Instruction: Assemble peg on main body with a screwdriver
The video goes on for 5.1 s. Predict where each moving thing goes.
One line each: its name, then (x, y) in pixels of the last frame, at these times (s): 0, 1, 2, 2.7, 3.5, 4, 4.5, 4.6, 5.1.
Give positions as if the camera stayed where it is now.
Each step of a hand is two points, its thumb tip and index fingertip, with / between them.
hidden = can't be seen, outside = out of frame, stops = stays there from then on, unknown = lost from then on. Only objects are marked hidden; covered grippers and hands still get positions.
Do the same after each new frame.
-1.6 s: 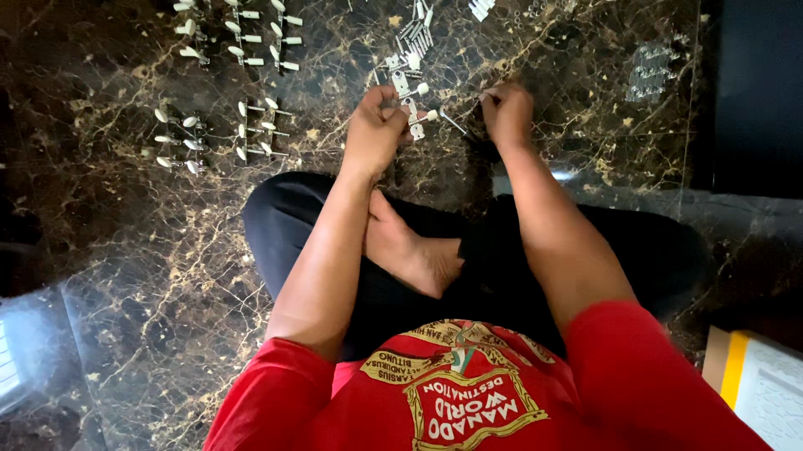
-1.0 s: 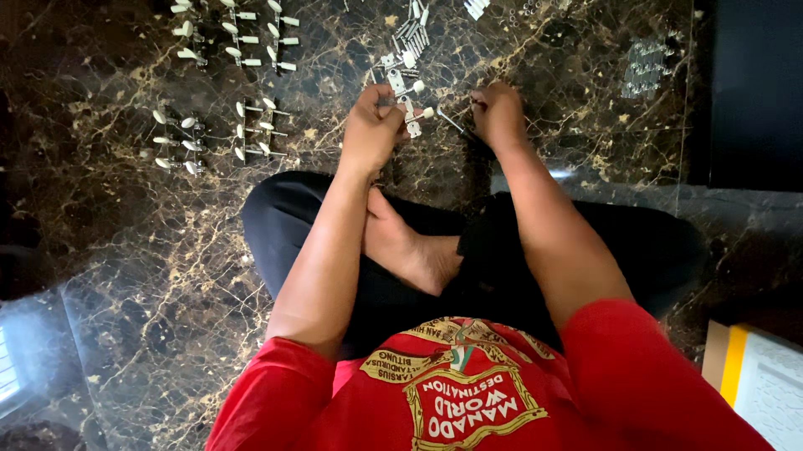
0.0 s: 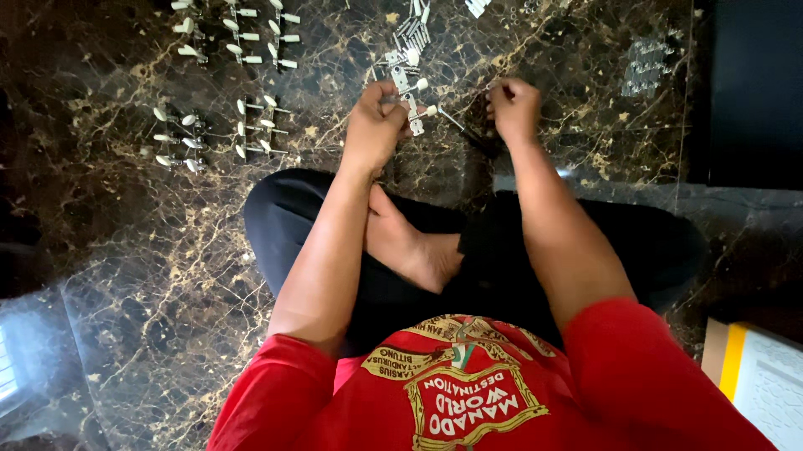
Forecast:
metal tuner plate with white pegs: (406, 96) (405, 92) (377, 87) (392, 88) (392, 91) (395, 86) stops
small metal gear: (491, 90) (418, 122) hidden (430, 121) (404, 128) (407, 126) stops
left hand: (404, 104)/(399, 87) (401, 100)/(401, 90) (374, 99)/(371, 89) (389, 105)/(386, 92) (388, 110)/(387, 101) (393, 105)/(392, 97) (399, 102)/(396, 93) (398, 103)/(395, 95) (399, 103)/(396, 88)
right hand: (494, 86)/(487, 89) (423, 123)/(424, 129) (404, 171)/(394, 162) (436, 125)/(429, 124) (414, 126)/(411, 126) stops

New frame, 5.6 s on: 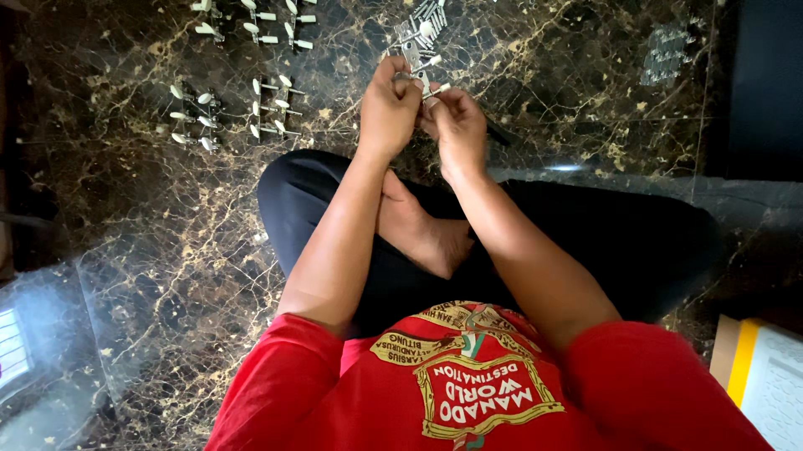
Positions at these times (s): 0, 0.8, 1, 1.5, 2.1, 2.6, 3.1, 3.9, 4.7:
tiny screw: hidden hidden hidden hidden hidden hidden hidden (440, 107) (424, 106)
left hand: (416, 82)/(415, 74) (414, 93)/(414, 77) (411, 94)/(413, 76) (416, 93)/(418, 75) (411, 93)/(411, 81) (408, 97)/(408, 85) (414, 92)/(411, 82) (411, 96)/(410, 84) (402, 95)/(407, 86)
right hand: (432, 102)/(435, 105) (430, 109)/(434, 103) (430, 109)/(434, 106) (430, 110)/(430, 110) (484, 94)/(473, 93) (491, 85)/(491, 82) (500, 65)/(499, 71) (446, 108)/(444, 102) (430, 112)/(429, 113)

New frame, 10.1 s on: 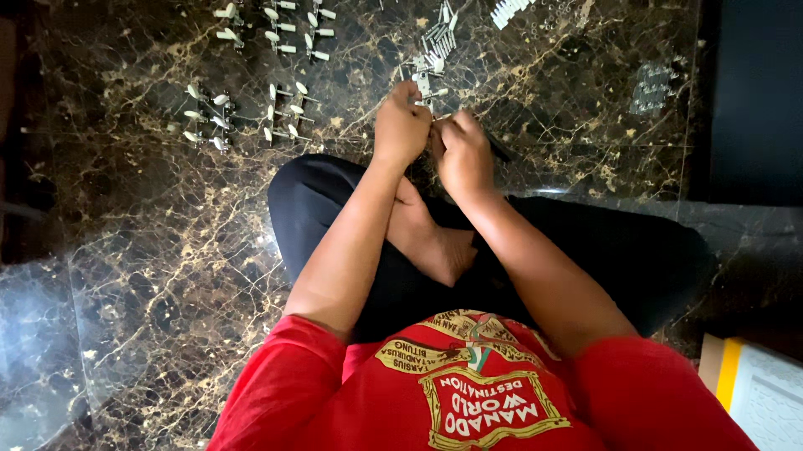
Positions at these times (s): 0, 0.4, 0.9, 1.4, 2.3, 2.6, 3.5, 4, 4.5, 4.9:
right hand: (434, 130)/(441, 133) (437, 128)/(436, 124) (489, 121)/(490, 117) (443, 136)/(440, 129) (436, 132)/(439, 123) (437, 134)/(446, 147) (438, 135)/(443, 133) stops

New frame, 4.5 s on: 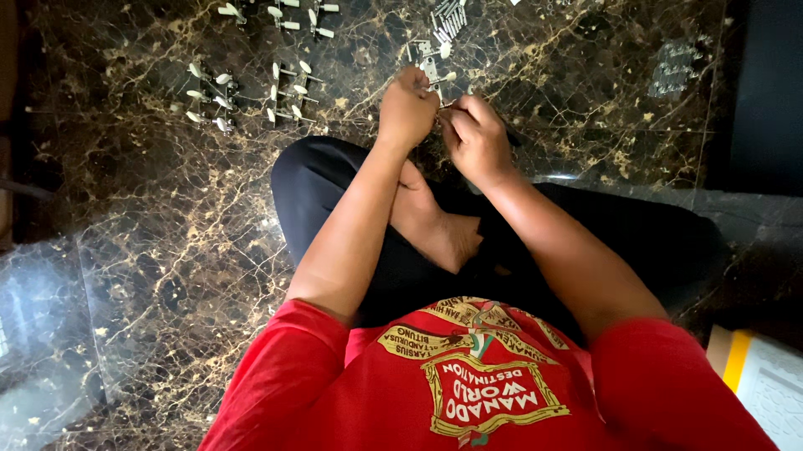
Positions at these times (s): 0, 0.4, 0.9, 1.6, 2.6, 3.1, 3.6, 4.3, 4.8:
black-handled screwdriver: (512, 138) (512, 138) (512, 138) (512, 138) (512, 138) (512, 138) (497, 115) (501, 144) (478, 144)
right hand: (444, 116)/(445, 115) (451, 116)/(451, 117) (447, 114)/(451, 110) (451, 114)/(449, 111) (447, 107)/(446, 117) (451, 108)/(450, 114) (487, 113)/(506, 101) (502, 152)/(503, 135) (476, 159)/(477, 137)

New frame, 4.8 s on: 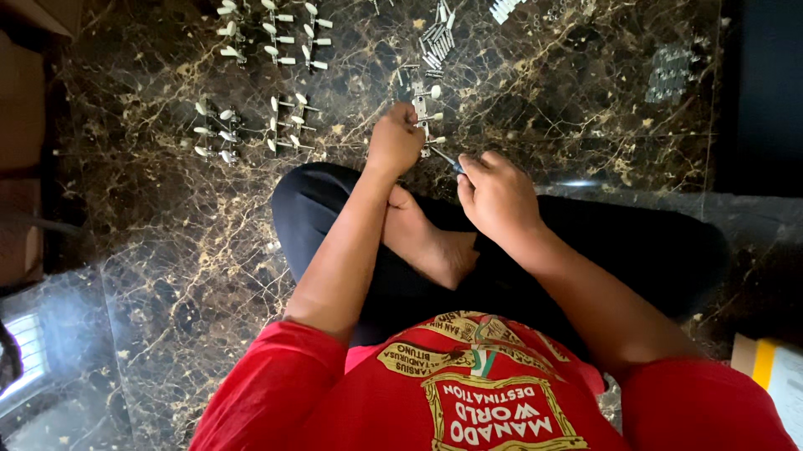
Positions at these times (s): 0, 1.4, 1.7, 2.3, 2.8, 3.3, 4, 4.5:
black-handled screwdriver: (460, 169) (447, 165) (441, 160) (433, 160) (422, 154) (422, 151) hidden hidden
right hand: (461, 182)/(461, 161) (450, 170)/(447, 155) (458, 168)/(461, 169) (433, 161)/(451, 158) (427, 175)/(439, 138) (449, 146)/(441, 148) (416, 144)/(458, 134) (428, 152)/(440, 137)

